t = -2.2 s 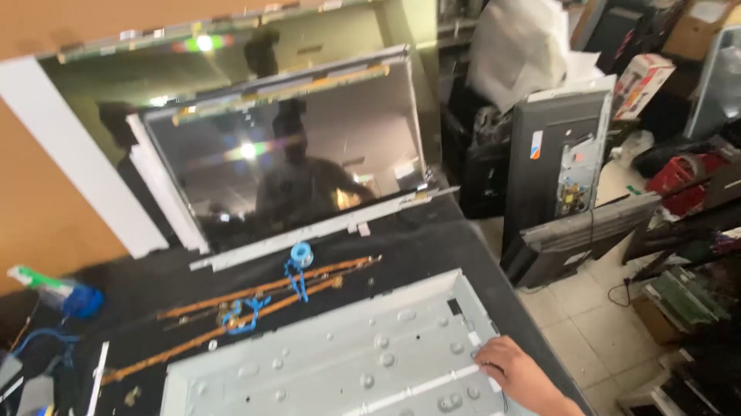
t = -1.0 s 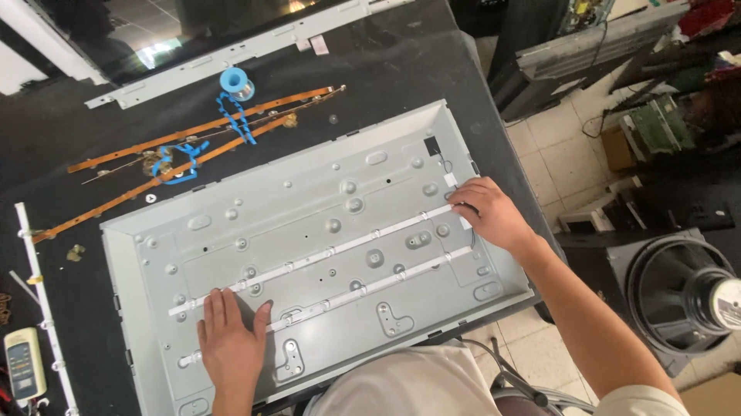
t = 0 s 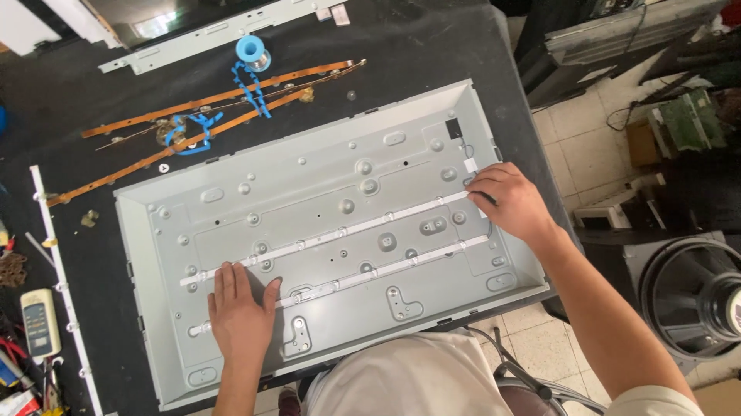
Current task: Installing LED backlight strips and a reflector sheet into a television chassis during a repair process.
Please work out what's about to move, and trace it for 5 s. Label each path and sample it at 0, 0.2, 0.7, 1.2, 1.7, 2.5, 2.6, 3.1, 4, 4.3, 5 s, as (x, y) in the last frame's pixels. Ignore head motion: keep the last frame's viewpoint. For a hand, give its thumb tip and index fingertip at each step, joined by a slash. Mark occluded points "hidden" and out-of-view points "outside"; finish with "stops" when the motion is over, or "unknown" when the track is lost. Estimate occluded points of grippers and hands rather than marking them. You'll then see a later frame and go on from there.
left hand: (276, 285)/(235, 266) (276, 285)/(235, 267) (279, 282)/(238, 268) (285, 279)/(241, 266) (264, 279)/(242, 268) (375, 270)/(354, 242) (388, 265)/(366, 237) (410, 261)/(389, 238) (404, 263)/(389, 241) stops
right hand: (471, 196)/(468, 191) (471, 198)/(468, 191) (401, 250)/(399, 219) (393, 256)/(400, 219) (402, 255)/(407, 221) (421, 247)/(432, 214) (427, 243)/(443, 209) (472, 205)/(477, 188) (478, 195)/(478, 190) (470, 197)/(471, 193) (469, 212)/(467, 198)

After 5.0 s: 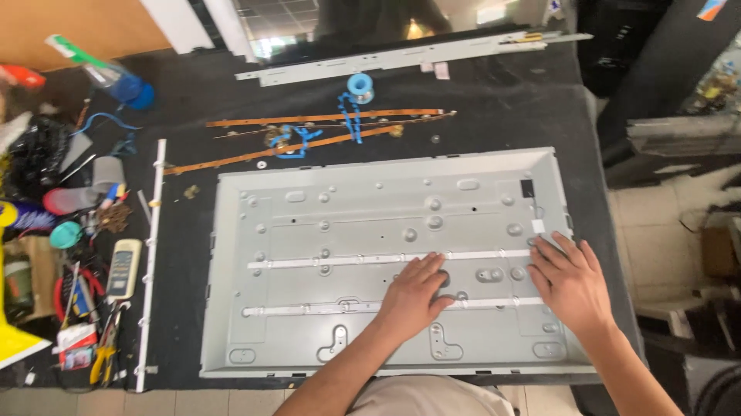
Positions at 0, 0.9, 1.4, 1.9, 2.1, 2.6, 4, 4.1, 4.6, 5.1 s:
white LED backlight strip: (150, 263) (150, 263) (150, 263) (150, 257) (158, 242) (118, 294) (107, 346) (111, 344) (119, 334) (57, 327)
small piece of yellowish masking tape: (154, 205) (154, 205) (154, 205) (141, 215) (134, 221) (116, 236) (132, 276) (135, 275) (147, 271) (84, 272)
left hand: (453, 300)/(445, 280) (450, 299)/(442, 283) (388, 289)/(385, 274) (154, 264)/(145, 258) (164, 241)/(159, 243) (132, 286)/(116, 279) (137, 324)/(105, 309) (136, 325)/(103, 312) (139, 323)/(105, 310) (77, 327)/(56, 320)
right hand: (531, 267)/(531, 254) (537, 212)/(538, 199) (538, 211)/(539, 208) (522, 225)/(524, 214) (472, 259)/(473, 250) (264, 301)/(256, 289) (149, 300)/(143, 314) (160, 301)/(149, 312) (172, 303)/(158, 307) (84, 327)/(90, 323)

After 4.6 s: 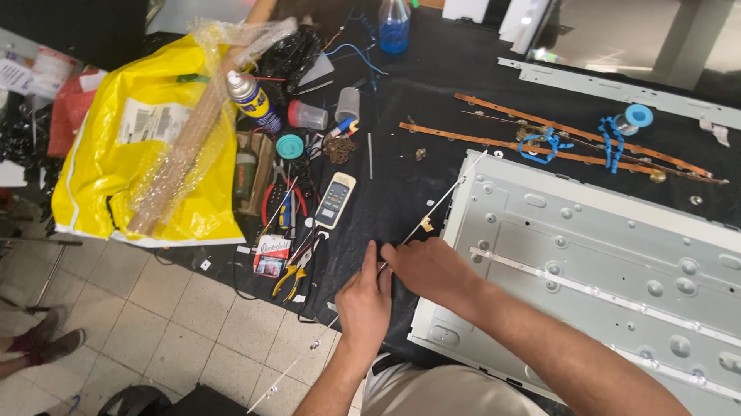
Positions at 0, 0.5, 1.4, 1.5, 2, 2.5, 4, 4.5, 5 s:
white LED backlight strip: (376, 274) (387, 252) (376, 250) (375, 250) (383, 250) (417, 256) (424, 278) (442, 277) (461, 282)
small piece of yellowish masking tape: (426, 224) (434, 211) (413, 194) (401, 205) (406, 117) (385, 121) stops
blue adhesive backing film: hidden (387, 252) (376, 251) (375, 251) hidden hidden hidden hidden (456, 282)
left hand: (387, 269)/(371, 244) (382, 256)/(377, 244) (377, 253)/(365, 236) (375, 255)/(364, 237) (381, 260)/(379, 251) (412, 273)/(409, 260) (416, 293)/(412, 283) (427, 296)/(424, 276) (409, 302)/(426, 304)
right hand: (412, 261)/(404, 260) (394, 260)/(396, 258) (405, 182)/(418, 181) (397, 185)/(415, 190) (434, 142)/(403, 121) (437, 250)/(423, 248) (412, 188)/(424, 164) (573, 170)/(569, 138) (584, 177)/(567, 156)

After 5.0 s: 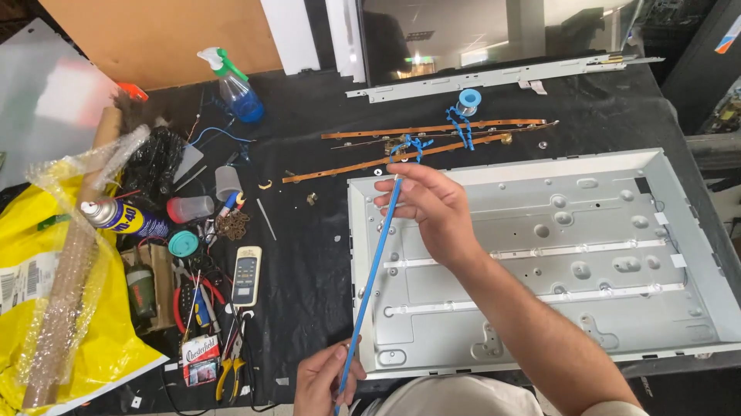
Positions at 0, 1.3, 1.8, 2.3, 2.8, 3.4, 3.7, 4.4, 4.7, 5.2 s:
left hand: (342, 347)/(361, 339) (342, 351)/(366, 361) (341, 354)/(365, 352) (342, 354)/(366, 355) (340, 353)/(362, 348) stops
right hand: (405, 184)/(389, 171) (403, 198)/(386, 184) (404, 202)/(388, 191) (406, 201)/(389, 191) (406, 203)/(389, 189) (403, 201)/(390, 191) (402, 203)/(388, 192) (405, 203)/(390, 191) (403, 204)/(391, 197) (406, 206)/(393, 196)

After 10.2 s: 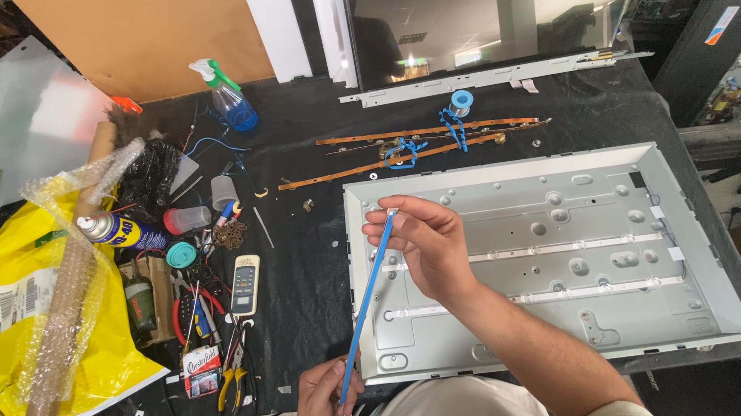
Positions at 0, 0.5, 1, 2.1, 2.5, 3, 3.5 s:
white LED backlight strip: (359, 327) (359, 327) (359, 329) (359, 330) (358, 330) (375, 344) (451, 378)
blue adhesive backing film: (359, 327) (359, 327) (359, 329) (359, 329) (359, 330) (374, 342) hidden
left hand: (339, 360)/(360, 353) (340, 360)/(361, 354) (339, 361)/(359, 353) (340, 360)/(360, 353) (341, 363)/(357, 353) (355, 378)/(364, 365) outside/(418, 398)
right hand: (394, 219)/(381, 206) (398, 217)/(383, 209) (395, 221)/(381, 212) (397, 221)/(383, 209) (396, 222)/(381, 207) (411, 228)/(400, 209) (480, 255)/(473, 251)

